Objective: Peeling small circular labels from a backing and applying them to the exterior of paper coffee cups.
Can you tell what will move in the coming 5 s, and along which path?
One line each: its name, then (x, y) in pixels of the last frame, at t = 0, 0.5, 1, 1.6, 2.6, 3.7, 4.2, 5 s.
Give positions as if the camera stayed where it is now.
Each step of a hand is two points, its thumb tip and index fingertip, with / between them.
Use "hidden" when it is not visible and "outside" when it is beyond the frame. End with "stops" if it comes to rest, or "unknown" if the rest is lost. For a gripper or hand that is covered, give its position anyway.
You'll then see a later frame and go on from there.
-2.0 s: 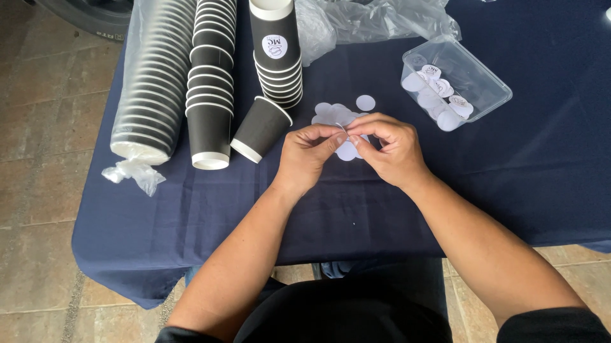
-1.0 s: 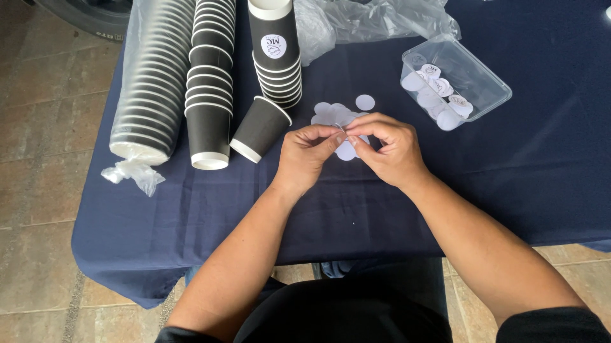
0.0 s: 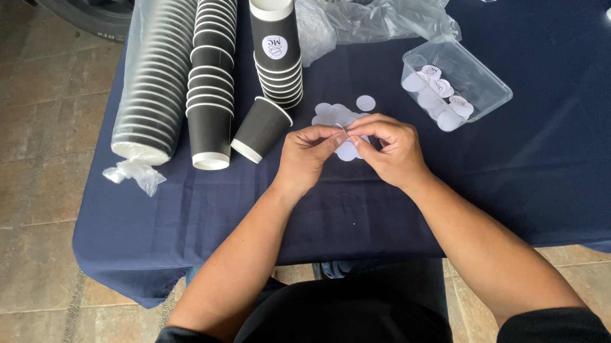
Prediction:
round white MC logo sticker: (342, 129) (342, 128) (342, 130) (343, 131) (364, 123) (354, 120) (376, 72) (403, 61)
black paper coffee cup: (262, 130) (262, 130) (262, 130) (262, 130) (262, 130) (273, 119) (345, 138) (346, 125)
left hand: (348, 135)/(347, 130) (348, 136)/(346, 130) (345, 137)/(347, 129) (344, 138)/(347, 131) (344, 139)/(342, 134) (283, 142)/(262, 96) (323, 114)/(337, 130) (324, 116)/(323, 105)
right hand: (350, 136)/(347, 135) (349, 136)/(346, 133) (350, 135)/(346, 134) (348, 135)/(348, 135) (379, 111)/(373, 123) (366, 125)/(361, 121) (365, 131)/(375, 85) (361, 124)/(401, 73)

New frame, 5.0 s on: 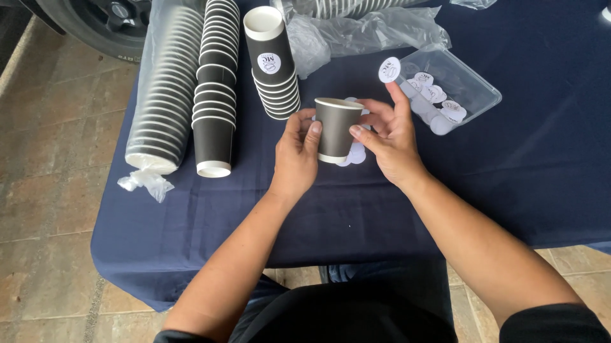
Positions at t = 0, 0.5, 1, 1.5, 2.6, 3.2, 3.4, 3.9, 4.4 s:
round white MC logo sticker: (390, 70) (367, 101) (336, 141) (335, 148) (331, 145) (331, 143) (332, 143) (326, 141) (324, 145)
black paper coffee cup: (336, 131) (321, 129) (321, 135) (323, 138) (319, 140) (323, 138) (323, 138) (321, 138) (318, 139)
left hand: (316, 123)/(316, 114) (321, 124)/(324, 121) (310, 128)/(324, 126) (321, 131)/(329, 128) (322, 124)/(330, 125) (327, 130)/(327, 128) (330, 131)/(328, 130) (327, 130)/(327, 130) (327, 130)/(323, 133)
right hand: (353, 130)/(390, 81) (377, 113)/(371, 104) (345, 141)/(344, 141) (346, 145)/(343, 144) (340, 141)/(338, 141) (337, 140)/(337, 140) (337, 139)/(337, 140) (330, 140)/(350, 126) (325, 156)/(337, 112)

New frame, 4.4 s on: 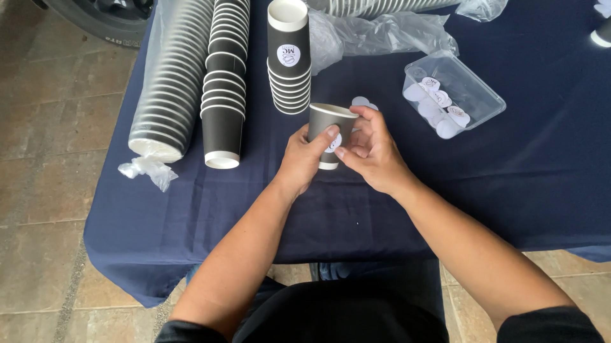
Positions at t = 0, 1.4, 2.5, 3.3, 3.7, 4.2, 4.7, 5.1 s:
round white MC logo sticker: (333, 142) (297, 8) (305, 39) stops
black paper coffee cup: (330, 135) (283, 10) (288, 31) stops
black paper coffee cup: (222, 136) (222, 136) (224, 136) (263, 163) (314, 137) (292, 132) (274, 126) (274, 126)
round white MC logo sticker: hidden hidden hidden hidden hidden (437, 78) (357, 132) (346, 138)
left hand: (341, 127)/(334, 130) outside (242, 126)/(209, 111) (290, 176)/(247, 115) (323, 154)/(309, 103) (301, 146)/(291, 98) (351, 132)/(354, 140) (335, 137)/(338, 137)
right hand: (337, 152)/(352, 109) (365, 123)/(364, 110) (247, 123)/(239, 110) (416, 72)/(405, 64) (436, 90)/(430, 82) (442, 80)/(443, 76) (358, 132)/(363, 133) (362, 139)/(357, 129)

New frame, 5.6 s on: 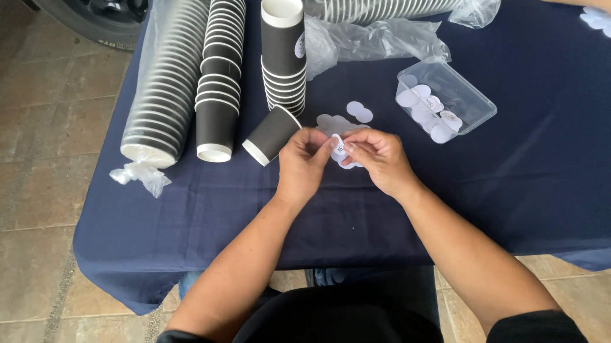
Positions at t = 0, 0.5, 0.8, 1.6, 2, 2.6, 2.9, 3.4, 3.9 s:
left hand: (334, 141)/(329, 143) (342, 147)/(342, 144) stops

